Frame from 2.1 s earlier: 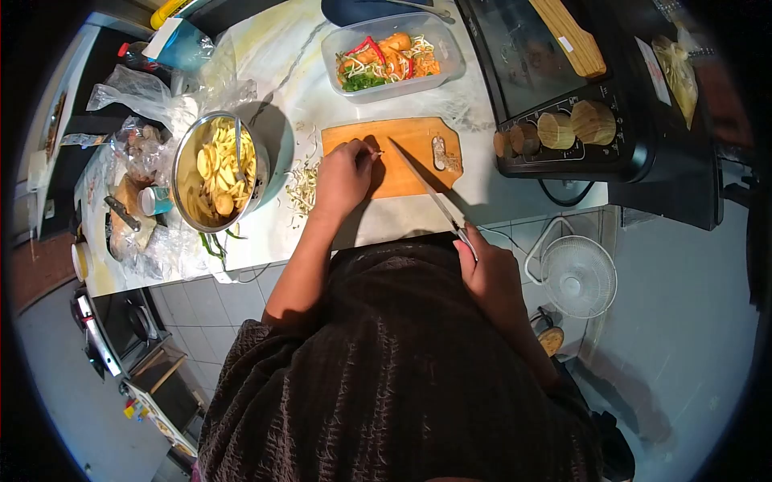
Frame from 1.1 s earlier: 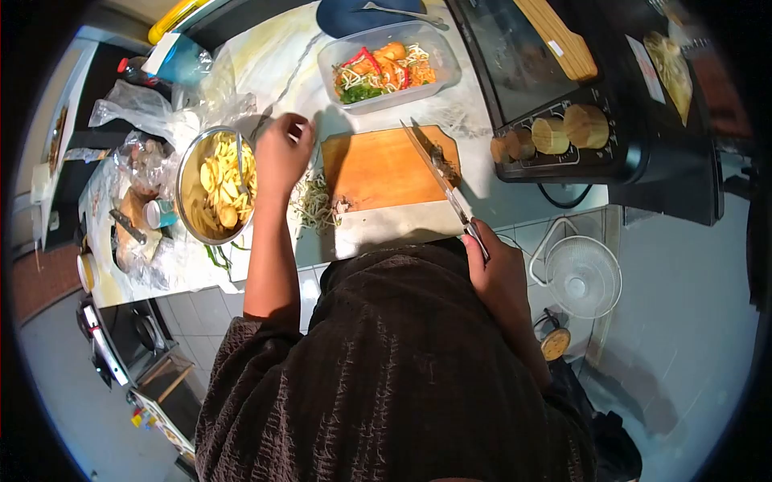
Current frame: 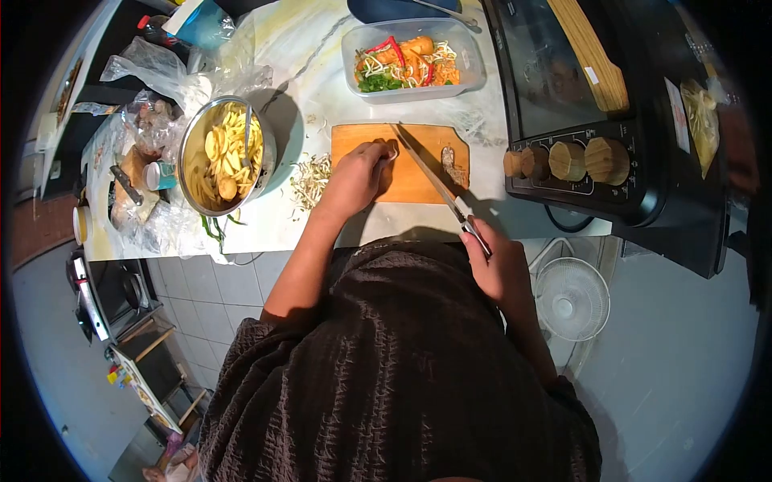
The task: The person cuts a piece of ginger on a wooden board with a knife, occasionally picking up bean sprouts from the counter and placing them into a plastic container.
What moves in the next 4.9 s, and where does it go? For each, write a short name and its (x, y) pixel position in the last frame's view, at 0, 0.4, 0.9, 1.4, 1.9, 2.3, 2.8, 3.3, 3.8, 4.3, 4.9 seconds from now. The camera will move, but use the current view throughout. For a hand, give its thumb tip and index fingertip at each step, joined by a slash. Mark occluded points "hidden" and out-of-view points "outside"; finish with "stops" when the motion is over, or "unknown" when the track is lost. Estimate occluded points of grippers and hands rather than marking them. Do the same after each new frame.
kitchen knife: (448, 195) (436, 200) (432, 198) (436, 203) (464, 213) (438, 199) (415, 186) (425, 186) (447, 184) (428, 196) (431, 195)
bean sprout: (393, 154) (389, 155) (388, 154) (379, 144) (361, 61) hidden hidden hidden hidden hidden hidden
left hand: (386, 159)/(386, 153) (382, 162)/(385, 153) (384, 163)/(386, 153) (365, 148)/(369, 139) (359, 63)/(352, 57) (304, 119)/(298, 119) (297, 173)/(288, 171) (298, 169)/(296, 167) (371, 153)/(368, 145) (366, 166)/(359, 161) (363, 160)/(360, 158)
right hand: (466, 233)/(470, 219) (460, 237)/(464, 223) (454, 238)/(463, 221) (451, 247)/(460, 229) (472, 265)/(483, 251) (453, 247)/(463, 227) (440, 226)/(445, 207) (451, 224)/(455, 205) (472, 223)/(476, 204) (457, 228)/(462, 210) (460, 227)/(463, 210)

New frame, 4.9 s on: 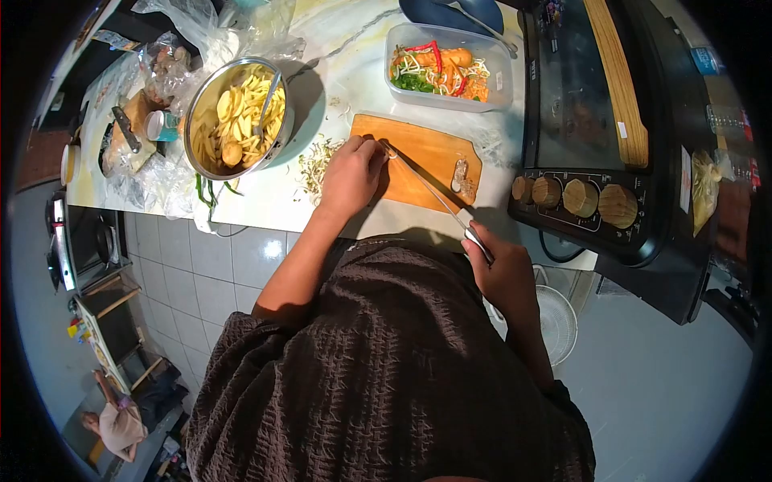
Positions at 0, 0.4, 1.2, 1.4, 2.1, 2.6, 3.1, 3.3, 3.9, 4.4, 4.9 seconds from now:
kitchen knife: (444, 202) (442, 203) (478, 225) (478, 225) (432, 197) (448, 197) (468, 209) (472, 213) (450, 218) (445, 214) (462, 224)
bean sprout: (391, 153) (392, 154) (415, 60) hidden hidden hidden hidden hidden hidden hidden hidden
bean sprout: hidden hidden hidden hidden hidden hidden hidden (430, 147) (406, 162) (407, 159) hidden
left hand: (382, 154)/(379, 152) (383, 154)/(383, 151) (412, 60)/(413, 51) (388, 55)/(382, 43) (319, 167)/(310, 166) (310, 151)/(300, 159) (389, 152)/(380, 148) (425, 147)/(413, 137) (399, 162)/(397, 159) (399, 163)/(401, 157) (396, 143)/(390, 139)
right hand: (467, 238)/(470, 224) (463, 239)/(468, 220) (481, 276)/(493, 261) (483, 275)/(493, 260) (454, 239)/(460, 218) (466, 239)/(471, 222) (481, 253)/(487, 235) (484, 259)/(490, 242) (465, 257)/(472, 239) (460, 255)/(468, 239) (464, 270)/(476, 251)

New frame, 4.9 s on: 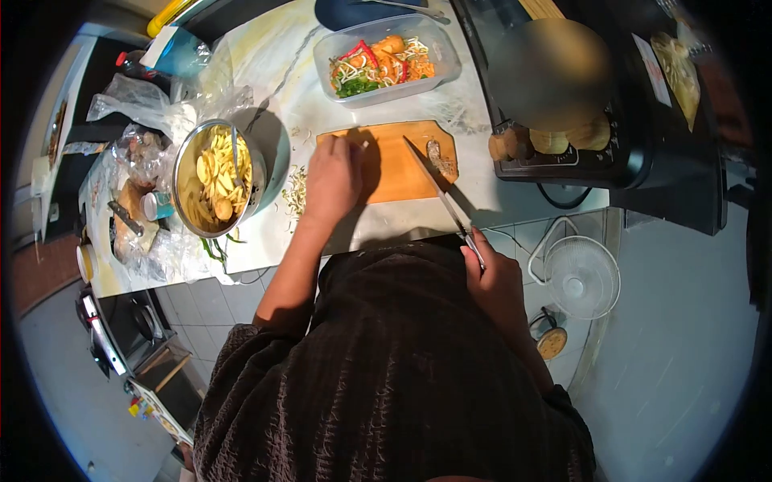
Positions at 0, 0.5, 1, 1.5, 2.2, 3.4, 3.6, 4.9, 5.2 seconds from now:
kitchen knife: (448, 204) (450, 199) (417, 187) (427, 183) (440, 180) (446, 190) (453, 187) (435, 205) (435, 205)
bean sprout: hidden hidden hidden hidden (300, 170) (397, 163) (398, 162) hidden (397, 158)
left hand: (357, 149)/(352, 148) (309, 96)/(298, 91) (308, 184)/(298, 184) (296, 177)/(293, 176) (297, 168)/(293, 170) (379, 165)/(374, 150) (391, 164)/(385, 150) unknown
right hand: (464, 247)/(472, 225) (470, 246)/(478, 225) (446, 221)/(447, 200) (457, 217)/(458, 197) (467, 218)/(469, 196) (472, 228)/(473, 208) (478, 227)/(480, 206) (452, 248)/(460, 229) (449, 252)/(458, 228)

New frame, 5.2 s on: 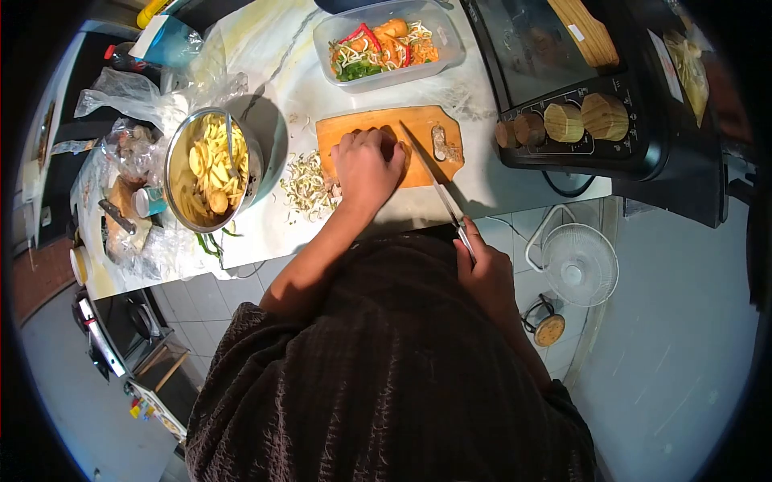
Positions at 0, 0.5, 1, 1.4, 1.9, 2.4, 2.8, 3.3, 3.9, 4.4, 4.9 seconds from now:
kitchen knife: (442, 193) (462, 184) (462, 166) (464, 161) (455, 163) (440, 167) (423, 168) (404, 160) (414, 178) (411, 181) (456, 186)
bean sprout: (402, 145) (384, 116) (316, 89) hidden hidden hidden hidden hidden hidden hidden hidden
bean sprout: hidden hidden hidden hidden hidden hidden hidden (318, 164) (353, 160) (349, 157) (350, 86)
left hand: (398, 144)/(388, 141) (385, 119)/(380, 119) (314, 88)/(306, 93) (344, 100)/(339, 101) (310, 50)/(298, 48) (304, 164)/(292, 159) (300, 175)/(295, 174) (311, 176)/(307, 172) (346, 171)/(348, 163) (348, 168)/(349, 159) (348, 93)/(343, 86)
right hand: (457, 240)/(465, 216) (474, 235)/(484, 211) (484, 212)/(488, 188) (488, 206)/(491, 182) (481, 204)/(482, 179) (473, 206)/(470, 183) (462, 202)/(456, 180) (449, 191)/(442, 168) (454, 206)/(449, 184) (451, 213)/(443, 185) (483, 227)/(484, 204)

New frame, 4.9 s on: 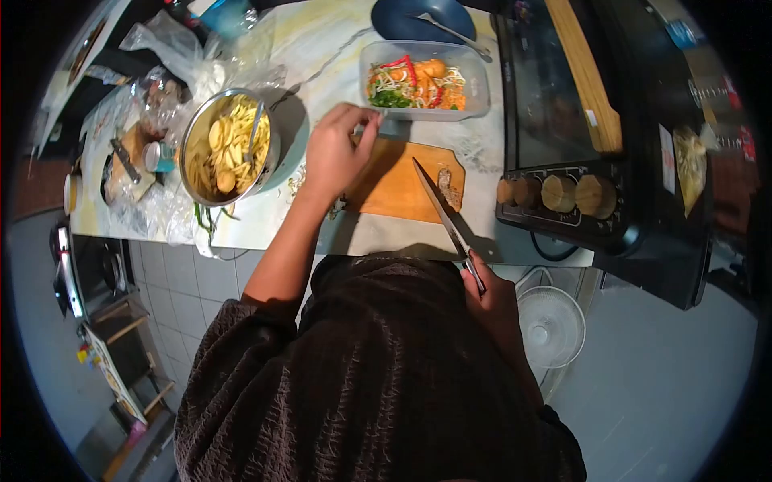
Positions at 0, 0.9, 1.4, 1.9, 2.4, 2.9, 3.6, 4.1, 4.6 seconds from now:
kitchen knife: (450, 228) (434, 205) (430, 202) (438, 208) (431, 221) (425, 224) (423, 225) (441, 231) (469, 225)
bean sprout: hidden hidden hidden (347, 169) (383, 167) (387, 168) (387, 171) hidden hidden
left hand: (378, 119)/(375, 111) (316, 177)/(313, 170) (312, 184)/(307, 179) (341, 168)/(337, 165) (382, 163)/(373, 163) (386, 167)/(374, 166) (386, 169)/(377, 167) (384, 168)/(374, 165) (384, 86)/(378, 89)
right hand: (464, 270)/(471, 250) (458, 246)/(460, 226) (455, 244)/(457, 224) (458, 249)/(461, 232) (447, 264)/(453, 246) (440, 266)/(447, 246) (435, 267)/(445, 246) (446, 278)/(459, 257) (471, 278)/(480, 264)

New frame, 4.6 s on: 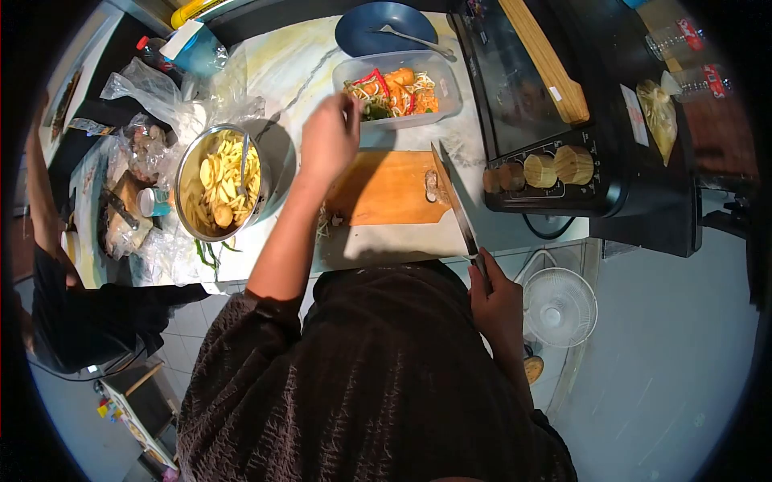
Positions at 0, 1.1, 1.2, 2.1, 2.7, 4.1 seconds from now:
kitchen knife: (462, 218) (408, 199) (409, 199) (422, 217) (415, 225) (406, 222)
left hand: (360, 102)/(354, 105) (319, 187)/(319, 179) (316, 188)/(315, 180) (365, 186)/(354, 188) stops
right hand: (473, 267)/(480, 253) (441, 236)/(440, 218) (442, 237)/(441, 217) (448, 252)/(448, 233) (439, 257)/(441, 239) (428, 256)/(434, 234)

